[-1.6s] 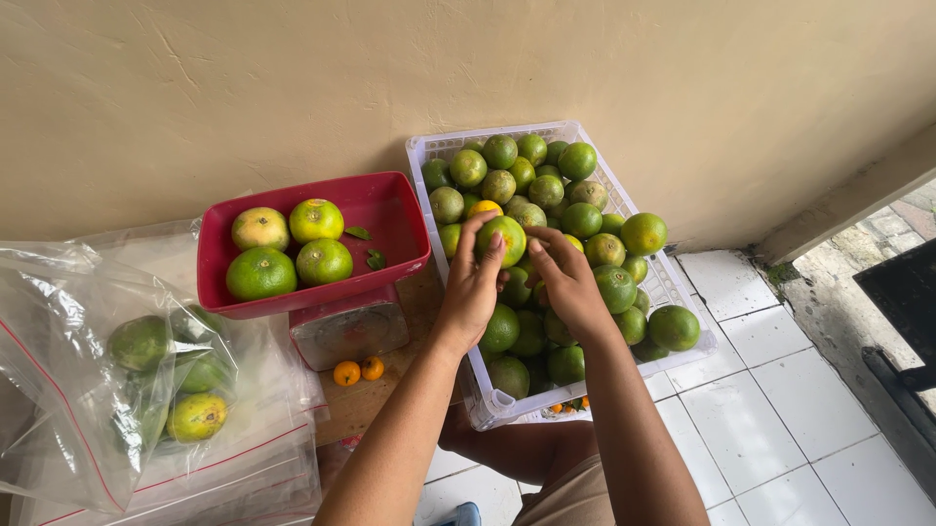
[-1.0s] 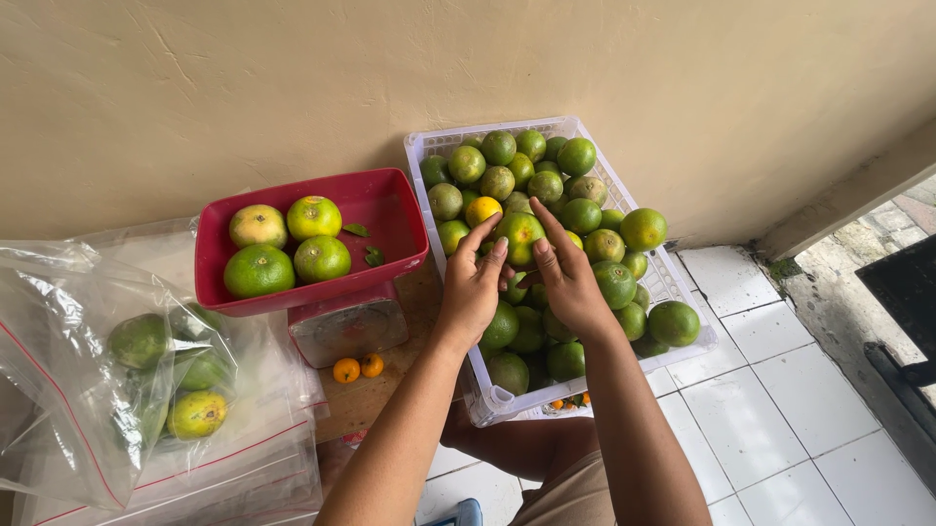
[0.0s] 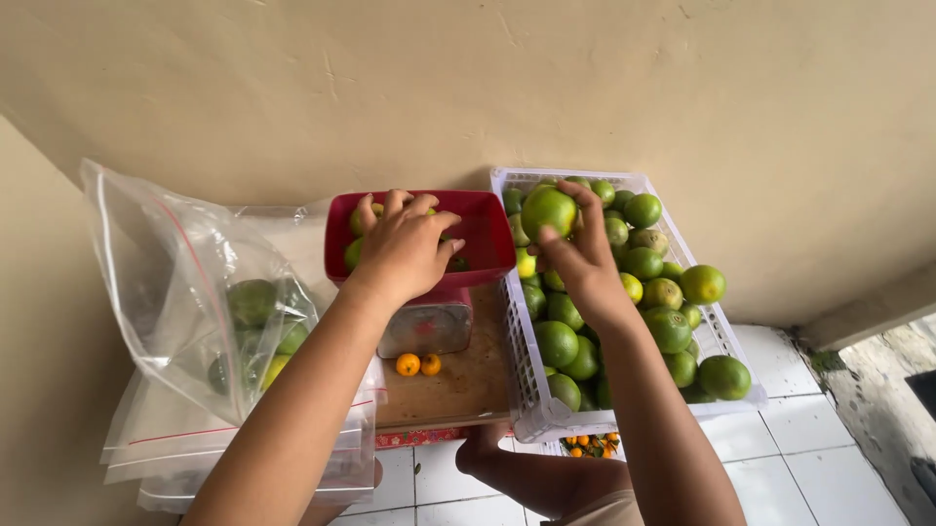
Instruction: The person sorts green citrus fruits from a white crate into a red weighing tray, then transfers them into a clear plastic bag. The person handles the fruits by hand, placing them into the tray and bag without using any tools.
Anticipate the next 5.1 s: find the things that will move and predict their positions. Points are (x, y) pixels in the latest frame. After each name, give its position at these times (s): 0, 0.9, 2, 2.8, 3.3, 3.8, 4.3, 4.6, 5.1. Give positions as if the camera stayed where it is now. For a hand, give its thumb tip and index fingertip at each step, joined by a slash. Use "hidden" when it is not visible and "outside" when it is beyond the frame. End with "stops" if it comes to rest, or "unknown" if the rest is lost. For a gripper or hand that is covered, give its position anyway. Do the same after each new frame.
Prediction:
green citrus with orange blush: (548, 213) (455, 217) hidden (473, 225) stops
yellow citrus: (562, 241) (562, 241) hidden (559, 247) (562, 253) (602, 240) (625, 248) (635, 245) (612, 246)
light green citrus: (524, 263) (524, 263) (524, 263) hidden hidden hidden (577, 254) (577, 259) (565, 248)
left hand: (451, 248)/(453, 227) (439, 250)/(425, 217) (516, 235)/(516, 211) (545, 292)/(543, 259) (543, 273)/(541, 257) (539, 274)/(536, 257) (594, 251)/(580, 232) (594, 231)/(594, 243) (574, 228)/(575, 234)
right hand: (547, 227)/(563, 179) (465, 236)/(451, 201) (536, 227)/(531, 202) (570, 272)/(572, 228) (570, 276)/(574, 237) (606, 243)/(623, 213) (630, 233)/(634, 225) (607, 247)/(645, 221) (616, 245)/(623, 224)

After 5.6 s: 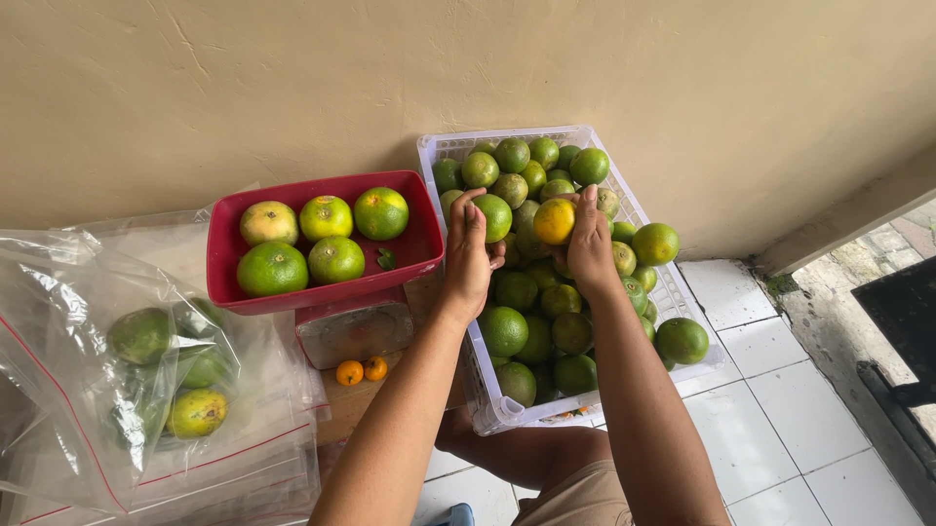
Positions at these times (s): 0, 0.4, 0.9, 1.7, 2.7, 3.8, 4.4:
light green citrus: (490, 218) (505, 233) (497, 226) (491, 219) (496, 223) (478, 212) (481, 209)
left hand: (470, 201)/(485, 187) (485, 199)/(510, 206) (488, 200)/(495, 204) (514, 241)/(476, 201) (515, 214)/(494, 189) (506, 211)/(464, 187) (500, 203)/(469, 190)
right hand: (599, 188)/(544, 204) (580, 191)/(548, 221) (557, 209)/(541, 212) (556, 204)/(556, 197) (537, 215)/(554, 189) (527, 268)/(532, 218) (506, 261)/(522, 216)

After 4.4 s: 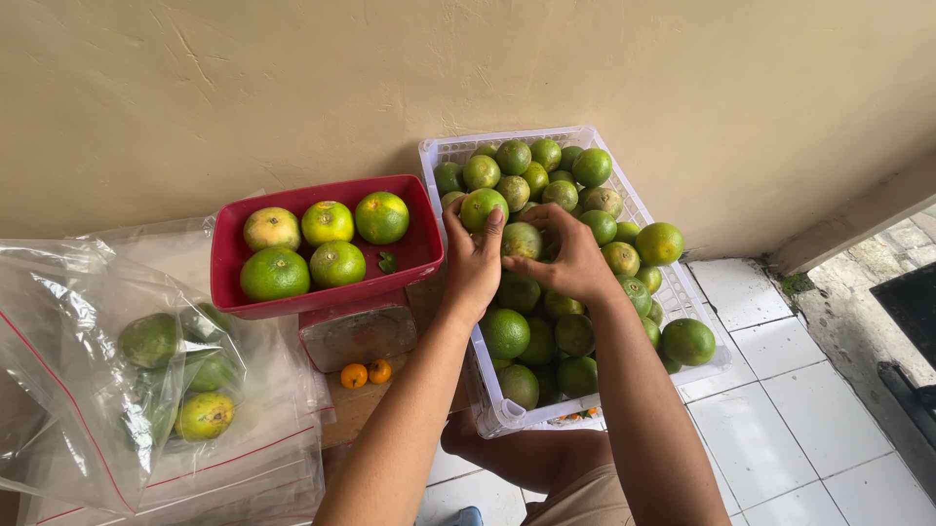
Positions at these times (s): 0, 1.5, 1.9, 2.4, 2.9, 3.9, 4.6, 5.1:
light green citrus: (483, 212) (485, 214) (485, 222) (500, 218) (505, 228) (514, 248) hidden hidden
mottled dull green citrus: (521, 241) hidden (480, 266) stops
brownish green citrus: hidden (517, 240) (549, 228) (553, 216) (550, 212) (545, 210) (438, 210) (385, 246)
left hand: (500, 205)/(470, 193) (513, 213)/(475, 189) (481, 203)/(486, 190) (521, 238)/(498, 184) (529, 276)/(524, 242) (531, 253)/(519, 226) (367, 263)/(375, 234) (320, 270)/(335, 248)
right hand: (508, 263)/(524, 219) (508, 259)/(524, 228) (574, 197)/(535, 205) (545, 210)/(558, 188) (523, 220)/(571, 180) (526, 226)/(554, 179) (420, 250)/(426, 179) (364, 274)/(374, 234)

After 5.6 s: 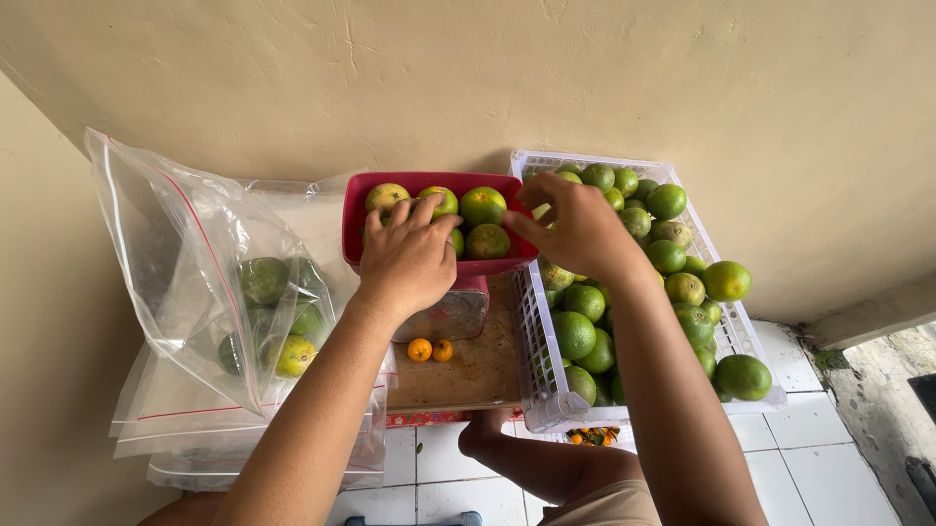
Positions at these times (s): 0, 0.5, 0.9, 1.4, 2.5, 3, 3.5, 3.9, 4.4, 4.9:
green citrus: (572, 335) (572, 335) (580, 332) (590, 329) (585, 250) (592, 253) (589, 256) (586, 255) (589, 252) (601, 261)
dark green citrus: (584, 302) (584, 302) (594, 299) (629, 263) (650, 248) (660, 248) (659, 245) (671, 244) (656, 251) (658, 263)
left hand: (439, 244)/(454, 230) (558, 271)/(566, 257) (596, 341)/(591, 316) (610, 356)/(599, 309) (586, 230)/(585, 226) (623, 277)/(595, 227) (588, 224)/(592, 228) (624, 253)/(595, 229) (584, 230)/(594, 217) (596, 237)/(613, 228)
right hand: (513, 221)/(519, 202) (595, 271)/(601, 259) (606, 325)/(579, 291) (601, 288)/(632, 247) (661, 239)/(648, 225) (619, 265)/(650, 225) (620, 263)/(649, 220) (636, 253)/(661, 218) (668, 239)/(646, 228) (675, 238)/(641, 242)

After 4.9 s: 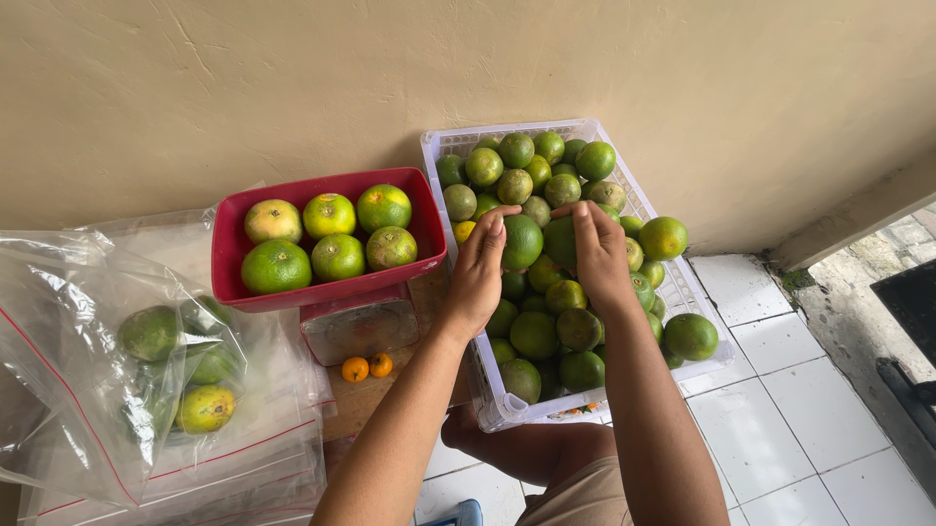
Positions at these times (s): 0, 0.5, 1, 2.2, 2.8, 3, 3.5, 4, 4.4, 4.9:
green citrus: (518, 241) (519, 259) (515, 251) hidden hidden hidden hidden hidden (513, 287) (513, 287)
dark green citrus: (565, 240) (565, 244) (580, 229) (549, 240) (541, 241) (539, 242) (533, 237) (538, 234) (524, 235) (373, 208)
left hand: (496, 222)/(517, 206) (512, 226)/(534, 241) (544, 274)/(507, 222) (560, 276)/(527, 234) (554, 266)/(528, 200) (555, 269)/(528, 204) (541, 264)/(514, 214) (533, 270)/(519, 223) (496, 327)/(507, 305) (272, 263)/(254, 235)
right hand: (587, 205)/(555, 213) (558, 215)/(555, 223) (594, 214)/(587, 199) (582, 205)/(544, 210) (572, 209)/(564, 230) (571, 211)/(569, 233) (525, 252)/(545, 214) (534, 239)/(537, 205) (511, 252)/(521, 213) (345, 240)/(351, 182)

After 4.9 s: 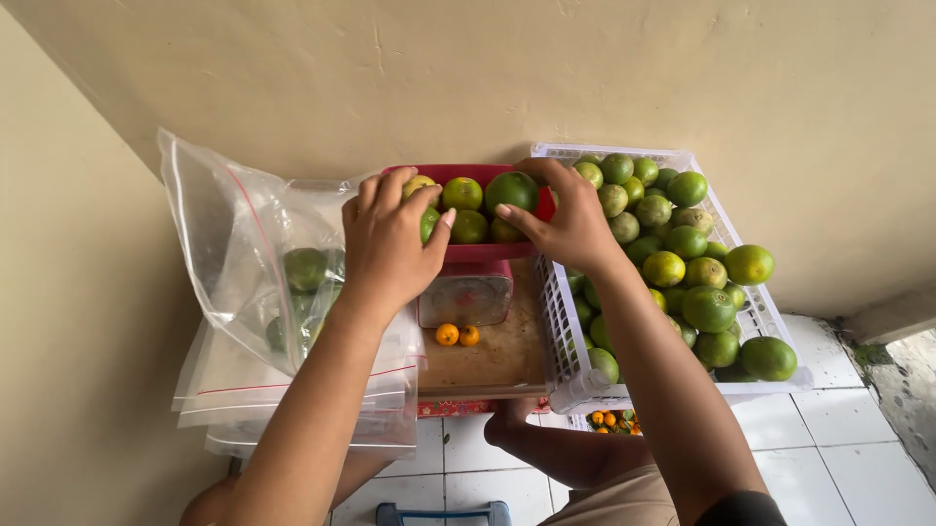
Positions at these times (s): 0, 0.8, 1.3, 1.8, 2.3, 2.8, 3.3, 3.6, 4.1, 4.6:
dark green citrus: (512, 194) (491, 189) stops
green citrus: hidden hidden hidden hidden hidden hidden hidden hidden (645, 313) (601, 247)
left hand: (450, 216)/(437, 193) (463, 238)/(442, 206) (467, 249)/(444, 211) (552, 298)/(558, 272) (616, 354)/(611, 322) (583, 292)/(597, 244) (625, 301)/(612, 256) (607, 339)/(596, 306) (605, 321)/(598, 295) (610, 325)/(607, 297)
right hand: (501, 211)/(516, 165) (490, 199)/(497, 168) (494, 211)/(498, 174) (562, 227)/(569, 204) (611, 313)/(628, 276) (593, 334)/(632, 282) (604, 343)/(628, 312) (609, 337)/(626, 308) (633, 327)/(659, 298) (634, 228)/(647, 223)

